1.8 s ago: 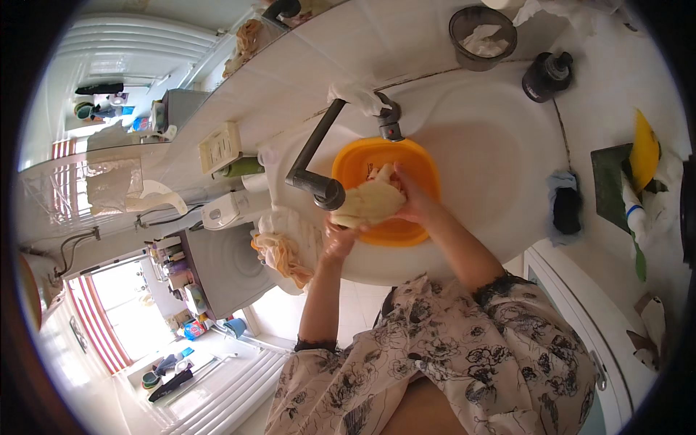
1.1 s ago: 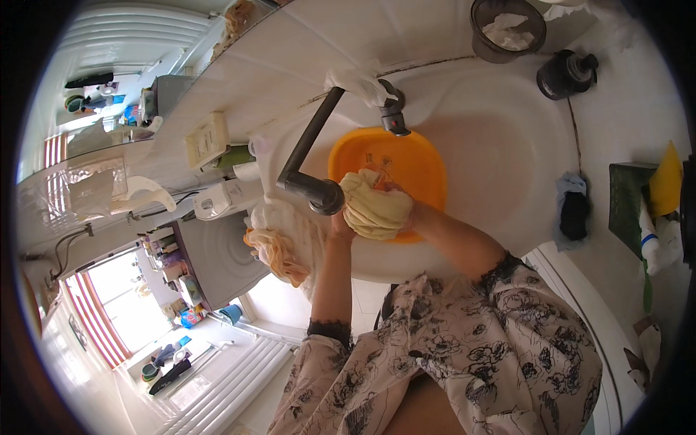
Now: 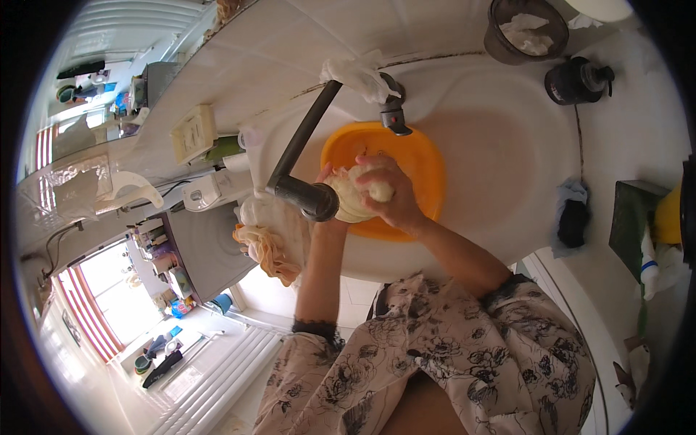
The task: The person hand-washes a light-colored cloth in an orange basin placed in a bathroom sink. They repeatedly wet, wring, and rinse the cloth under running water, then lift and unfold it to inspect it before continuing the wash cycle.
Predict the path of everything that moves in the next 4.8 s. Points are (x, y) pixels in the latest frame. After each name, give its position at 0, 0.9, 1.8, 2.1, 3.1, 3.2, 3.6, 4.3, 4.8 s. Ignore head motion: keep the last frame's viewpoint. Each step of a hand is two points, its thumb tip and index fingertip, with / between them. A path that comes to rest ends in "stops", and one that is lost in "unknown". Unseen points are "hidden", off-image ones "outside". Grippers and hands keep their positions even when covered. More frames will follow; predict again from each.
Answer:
pale yellow cloth with orange trim: (359, 194) (368, 219) (443, 220) (443, 231) (446, 237) (450, 236) (460, 224) (388, 189) (382, 180)
orange plastic basin: (384, 181) (384, 181) (379, 181) (367, 199) (346, 233) (357, 220) (392, 185) (384, 185) (384, 185)
dark metal faucet lever: (397, 124) (397, 124) (397, 124) (397, 124) (397, 124) (397, 124) (397, 124) (397, 124) (383, 125)
left hand: (330, 168)/(347, 168) (384, 197)/(382, 202) (331, 200)/(325, 194) (314, 216)/(311, 207) (261, 189)/(276, 200) (279, 199)/(290, 209) (345, 203)/(340, 194) (354, 179)/(373, 172) (383, 171)/(369, 162)
right hand: (362, 195)/(361, 182) (363, 251)/(367, 247) (437, 195)/(437, 164) (434, 202)/(428, 177) (416, 216)/(408, 214) (429, 207)/(420, 199) (454, 193)/(459, 155) (409, 171)/(410, 164) (403, 115)/(401, 109)

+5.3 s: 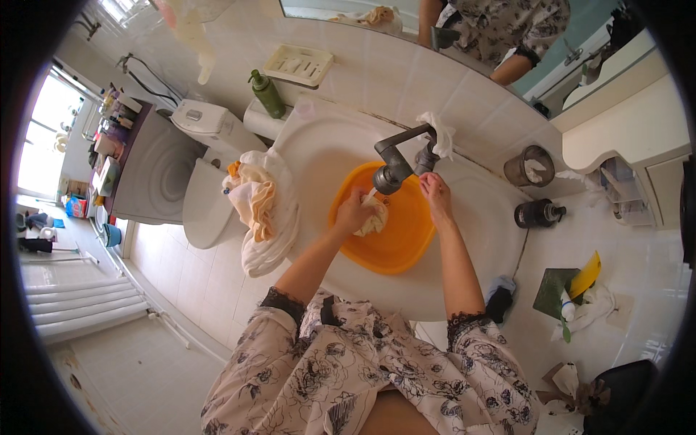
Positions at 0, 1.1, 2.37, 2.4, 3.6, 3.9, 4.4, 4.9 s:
pale yellow cloth with orange trim: (373, 215) (378, 225) (376, 229) (375, 229) (378, 243) (387, 228) (372, 236) (382, 240)
left hand: (378, 209)/(365, 197) (379, 227)/(373, 222) (384, 214)/(396, 201) (384, 213)/(395, 202) (349, 208)/(349, 200) (355, 213)/(357, 203) (355, 237)/(353, 217) (359, 236)/(359, 225)
right hand: (431, 176)/(422, 178) (400, 217)/(390, 215) (395, 233)/(391, 226) (395, 232)/(389, 225) (425, 235)/(435, 224) (429, 197)/(439, 174) (393, 251)/(394, 248) (424, 243)/(434, 230)

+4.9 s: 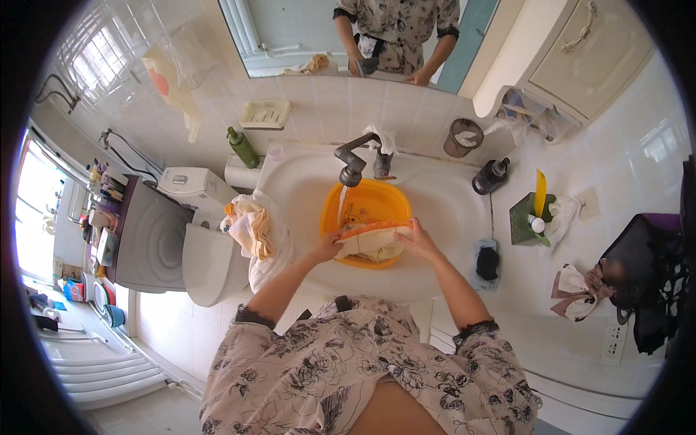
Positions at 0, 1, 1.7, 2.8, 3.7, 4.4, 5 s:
pale yellow cloth with orange trim: (372, 243) (399, 128) (387, 186) (367, 240) (368, 252) (379, 209) (382, 187)
left hand: (352, 246)/(350, 237) (259, 30)/(283, 14) (326, 160)/(330, 150) (354, 219)/(356, 210) (355, 228)/(350, 221) (348, 177)/(348, 172) (349, 141)/(350, 117)
right hand: (407, 234)/(413, 222) (536, 90)/(515, 63) (454, 167)/(436, 159) (373, 226)/(371, 212) (367, 230)/(363, 220) (408, 176)/(410, 162) (437, 148)/(449, 123)

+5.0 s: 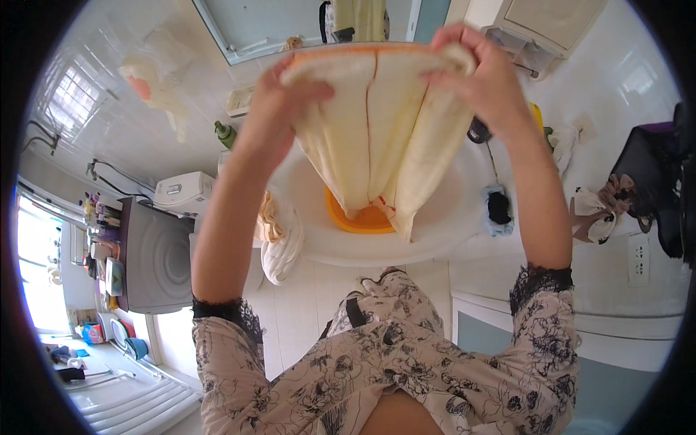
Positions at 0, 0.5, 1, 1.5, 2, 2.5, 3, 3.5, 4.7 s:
pale yellow cloth with orange trim: (375, 130) (366, 207) (373, 215) (376, 214) (379, 157) (409, 83) (373, 202) (373, 217) (384, 142)
left hand: (331, 89)/(327, 68) (349, 197)/(341, 192) (348, 195)/(343, 195) (361, 211)/(352, 206) (357, 135)/(355, 131) (337, 37)/(352, 19) (357, 196)/(352, 185) (366, 195)/(360, 180) (351, 99)/(348, 85)
right hand: (424, 80)/(430, 54) (380, 189)/(384, 177) (362, 202)/(356, 188) (380, 200)/(378, 191) (409, 124)/(405, 110) (473, 34)/outside (390, 186)/(385, 174) (371, 197)/(370, 181) (415, 86)/(411, 67)

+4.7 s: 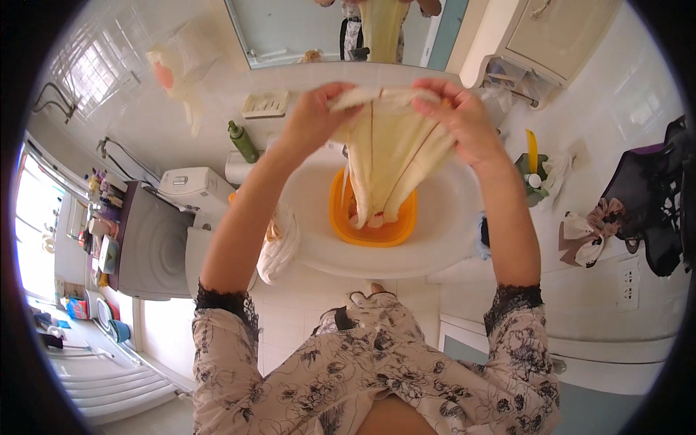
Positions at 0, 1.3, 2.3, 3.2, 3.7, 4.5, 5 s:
pale yellow cloth with orange trim: (386, 150) (372, 231) (388, 170) (352, 207) (360, 199) (346, 188) (350, 193)
left hand: (361, 110)/(360, 97) (359, 210)/(354, 202) (392, 211)/(382, 183) (359, 213)/(350, 189) (345, 185)/(348, 176) (330, 180)/(334, 179) (341, 180)/(341, 180)
right hand: (417, 103)/(416, 87) (371, 213)/(370, 199) (386, 146)/(386, 139) (359, 191)/(345, 195) (366, 181)/(346, 182) (356, 175)/(350, 176) (366, 182)/(361, 184)

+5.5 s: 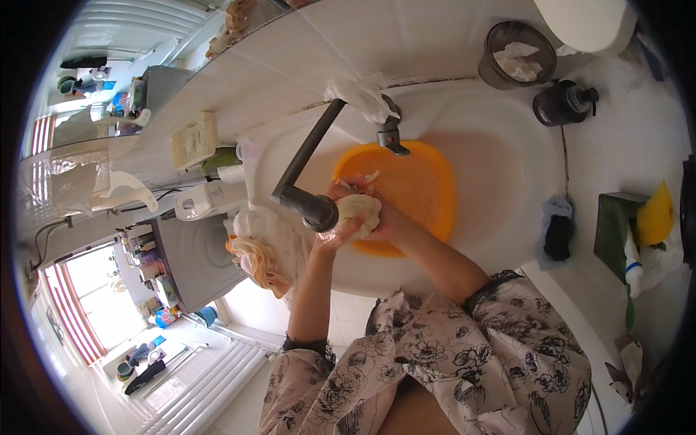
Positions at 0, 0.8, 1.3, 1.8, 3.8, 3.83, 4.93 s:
pale yellow cloth with orange trim: (358, 212) (363, 237) (381, 253) (451, 234) (442, 277) (442, 277) (440, 267)
orange plastic basin: (394, 198) (394, 198) (394, 198) (394, 198) (341, 252) (347, 247) (348, 238)
left hand: (357, 213)/(348, 196) (375, 223)/(382, 220) (403, 241)/(398, 244) (389, 210)/(396, 213) (273, 210)/(277, 213) (279, 214)/(283, 215) (281, 228)/(289, 224)
right hand: (360, 180)/(340, 186) (371, 271)/(375, 273) (380, 284)/(381, 280) (465, 208)/(463, 200) (431, 262)/(414, 256) (433, 256)/(418, 247) (421, 240)/(406, 240)

